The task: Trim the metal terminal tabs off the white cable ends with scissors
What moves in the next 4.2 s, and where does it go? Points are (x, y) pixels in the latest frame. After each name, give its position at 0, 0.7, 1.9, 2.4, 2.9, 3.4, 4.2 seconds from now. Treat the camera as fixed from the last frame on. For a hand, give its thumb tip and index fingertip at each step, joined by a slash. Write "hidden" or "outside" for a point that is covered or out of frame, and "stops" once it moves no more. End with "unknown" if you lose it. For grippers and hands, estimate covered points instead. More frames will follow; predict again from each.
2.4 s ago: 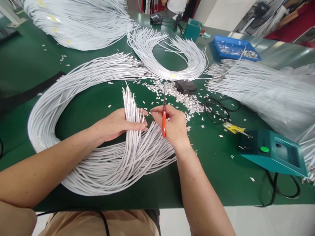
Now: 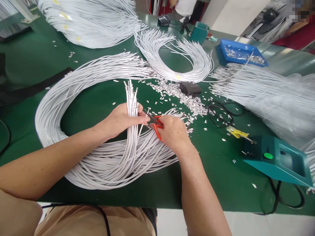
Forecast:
red-handled scissors: (157, 123) (170, 116) (165, 116) (169, 116) (165, 119) (158, 120) (158, 119)
right hand: (153, 123)/(160, 130) (155, 112)/(148, 114) (150, 110)/(153, 119) (155, 108)/(159, 120) (157, 112)/(159, 119) (160, 119)/(162, 121) (158, 117)/(162, 124)

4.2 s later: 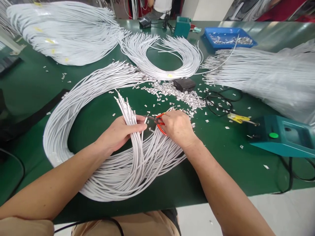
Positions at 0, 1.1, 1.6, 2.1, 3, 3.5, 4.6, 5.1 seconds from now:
red-handled scissors: (158, 121) (165, 122) (160, 122) (176, 117) (159, 124) (160, 126) (170, 120) (172, 119)
left hand: (148, 127)/(146, 121) (149, 127)/(145, 116) (150, 127)/(144, 123) (150, 128)/(150, 120) (152, 125)/(143, 123) (153, 127)/(144, 123) (154, 129)/(142, 123) (152, 129)/(153, 123)
right hand: (158, 119)/(164, 126) (155, 116)/(159, 126) (162, 120)/(163, 125) (164, 113)/(163, 116) (157, 125)/(168, 130) (158, 126)/(165, 132) (155, 122)/(159, 124) (156, 118)/(159, 122)

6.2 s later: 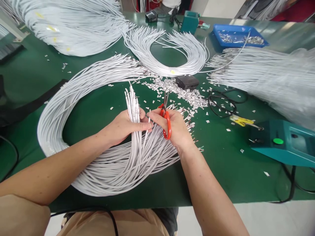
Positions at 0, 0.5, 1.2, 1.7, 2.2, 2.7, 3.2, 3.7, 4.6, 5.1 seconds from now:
red-handled scissors: (165, 117) (161, 123) (158, 123) (173, 115) (169, 115) (175, 111) (173, 113) (166, 116) (157, 120) (159, 122)
left hand: (153, 125)/(142, 121) (150, 120)/(147, 117) (150, 121)/(147, 118) (152, 122)/(151, 123) (151, 124)/(148, 122) (150, 122)/(142, 119) (149, 123)/(149, 114) (151, 125)/(148, 120) (147, 118)/(150, 109) (149, 118)/(148, 117)
right hand: (150, 112)/(148, 117) (155, 121)/(168, 127) (155, 123)/(161, 130) (156, 112)/(151, 110) (152, 113)/(156, 120) (156, 105)/(159, 117) (159, 109)/(157, 109) (152, 114)/(149, 115) (159, 119)/(166, 127) (152, 123)/(165, 130)

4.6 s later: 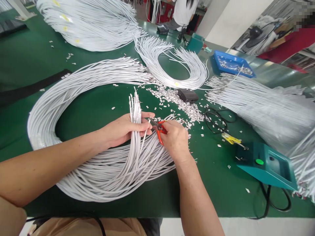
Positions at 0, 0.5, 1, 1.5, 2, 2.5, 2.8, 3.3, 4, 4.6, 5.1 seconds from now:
red-handled scissors: (157, 127) (160, 130) (159, 131) (162, 131) (175, 129) (181, 125) (168, 128) (168, 128) (171, 127) (160, 130) (160, 130)
bundle of white cables: (135, 145) (135, 146) (135, 146) (135, 146) (136, 149) (135, 147) (136, 149) (139, 150) (137, 147) stops
left hand: (151, 125)/(154, 116) (153, 126)/(151, 124) (153, 127)/(150, 125) (152, 124)/(149, 127) (154, 129)/(159, 124) (154, 129)/(152, 121) (153, 132)/(155, 124) (154, 134)/(152, 129) (155, 129)/(153, 121) (153, 128)/(152, 124) (154, 126)/(147, 121)
right hand: (159, 127)/(165, 136) (153, 130)/(165, 138) (155, 130)/(166, 139) (157, 130)/(163, 137) (159, 124)/(157, 127) (165, 117)/(164, 127) (156, 123)/(155, 126) (160, 122)/(156, 121) (159, 119)/(157, 123) (157, 128)/(161, 136) (156, 129)/(163, 137)

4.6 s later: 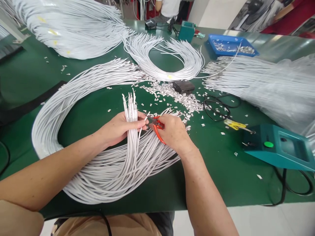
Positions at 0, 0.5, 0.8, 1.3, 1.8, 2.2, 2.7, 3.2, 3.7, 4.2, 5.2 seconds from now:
red-handled scissors: (156, 125) (157, 124) (169, 117) (161, 124) (168, 118) (167, 117) (162, 119) (156, 123) (159, 123) (168, 117) (171, 115)
left hand: (147, 123)/(146, 119) (147, 121)/(140, 117) (148, 123)/(141, 120) (148, 125)/(138, 121) (146, 122)/(148, 117) (148, 123)/(147, 122) (148, 122)/(146, 116) (147, 121)/(145, 118) (146, 118)/(145, 119) (148, 122)/(150, 121) (148, 122)/(147, 118)
right hand: (153, 124)/(158, 130) (152, 125)/(160, 132) (154, 115)/(149, 113) (145, 119)/(151, 124) (154, 114)/(154, 116) (152, 111)/(149, 112) (147, 115)/(148, 119) (152, 123)/(159, 130) (153, 121)/(156, 125) (151, 116)/(150, 117) (160, 109)/(159, 112)

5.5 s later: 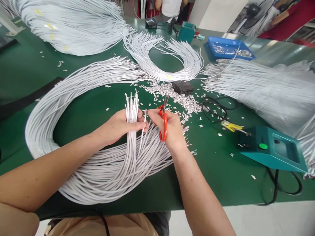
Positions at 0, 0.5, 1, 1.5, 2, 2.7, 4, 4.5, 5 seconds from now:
red-handled scissors: (164, 118) (156, 122) (154, 124) (154, 124) (167, 118) (161, 121) (168, 116) (158, 120) (155, 122)
left hand: (148, 125)/(141, 122) (146, 121)/(140, 116) (146, 121)/(139, 115) (144, 118)/(138, 115) (148, 123)/(140, 122) (146, 123)/(134, 119) (150, 128)/(145, 129) (146, 120)/(142, 115) (146, 120)/(144, 116)
right hand: (149, 111)/(146, 115) (150, 121)/(160, 128) (153, 123)/(161, 131) (153, 124)/(160, 131) (151, 115)/(147, 114) (145, 120)/(148, 124) (150, 113)/(152, 120) (152, 117)/(159, 124) (152, 122)/(161, 130)

